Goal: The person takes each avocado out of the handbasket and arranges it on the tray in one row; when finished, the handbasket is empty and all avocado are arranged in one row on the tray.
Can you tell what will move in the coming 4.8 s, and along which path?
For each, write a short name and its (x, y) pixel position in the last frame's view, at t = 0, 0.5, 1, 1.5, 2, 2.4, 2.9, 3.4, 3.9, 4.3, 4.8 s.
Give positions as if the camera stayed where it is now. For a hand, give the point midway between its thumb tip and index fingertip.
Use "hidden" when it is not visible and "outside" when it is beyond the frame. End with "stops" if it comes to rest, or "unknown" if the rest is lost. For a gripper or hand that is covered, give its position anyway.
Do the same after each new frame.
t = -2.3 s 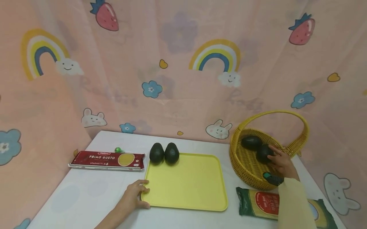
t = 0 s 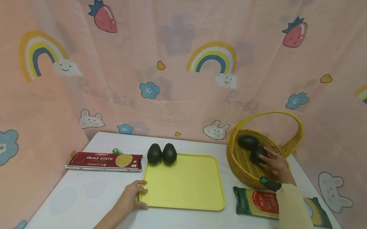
dark green avocado: (259, 155) (258, 156) (257, 155) (253, 156) (250, 156) (251, 156) (245, 159) (236, 163) (224, 166) (212, 166) (201, 167)
right hand: (266, 152) (266, 152) (264, 152) (261, 151) (259, 152) (261, 154) (255, 156) (245, 161) (234, 165) (221, 165) (209, 166)

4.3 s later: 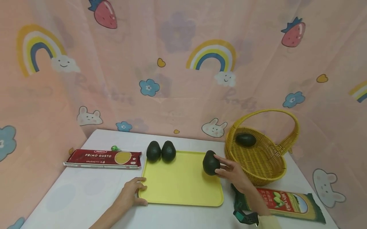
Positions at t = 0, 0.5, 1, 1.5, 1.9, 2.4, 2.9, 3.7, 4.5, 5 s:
dark green avocado: (211, 163) (200, 165) (195, 162) (189, 159) (187, 156) (185, 154) stops
right hand: (220, 162) (208, 164) (203, 160) (198, 157) (194, 155) (193, 152) (191, 151) (192, 151) (197, 150) (201, 150)

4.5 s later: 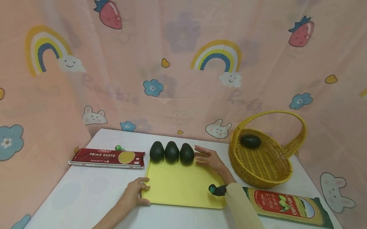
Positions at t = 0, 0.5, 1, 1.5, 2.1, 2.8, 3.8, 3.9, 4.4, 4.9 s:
dark green avocado: (251, 141) (251, 141) (251, 141) (251, 141) (251, 141) (251, 141) (251, 141) (251, 141) (251, 141) (245, 147)
right hand: (201, 151) (205, 151) (213, 156) (230, 162) (260, 154) (267, 139) (264, 139) (267, 140) (259, 136) (259, 139)

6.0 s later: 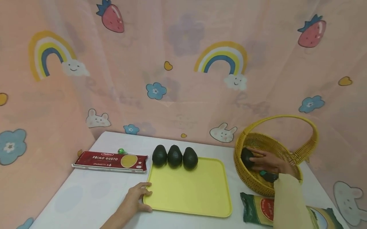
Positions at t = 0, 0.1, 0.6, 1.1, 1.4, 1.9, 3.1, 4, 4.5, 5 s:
dark green avocado: (248, 158) (248, 157) (248, 158) (251, 160) (253, 161) (255, 160) (259, 163) (250, 170) (238, 174) (225, 177)
right hand: (253, 153) (253, 153) (254, 155) (259, 156) (261, 156) (262, 156) (269, 161) (260, 169) (248, 173) (234, 177)

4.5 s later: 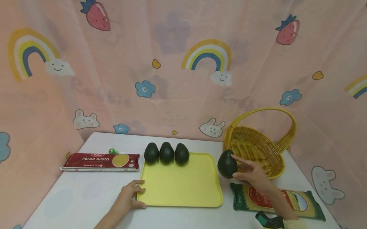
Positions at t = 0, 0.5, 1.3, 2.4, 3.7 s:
dark green avocado: (227, 165) (215, 168) (203, 166) (199, 156) (197, 155)
right hand: (236, 163) (224, 168) (212, 164) (205, 155) (205, 151)

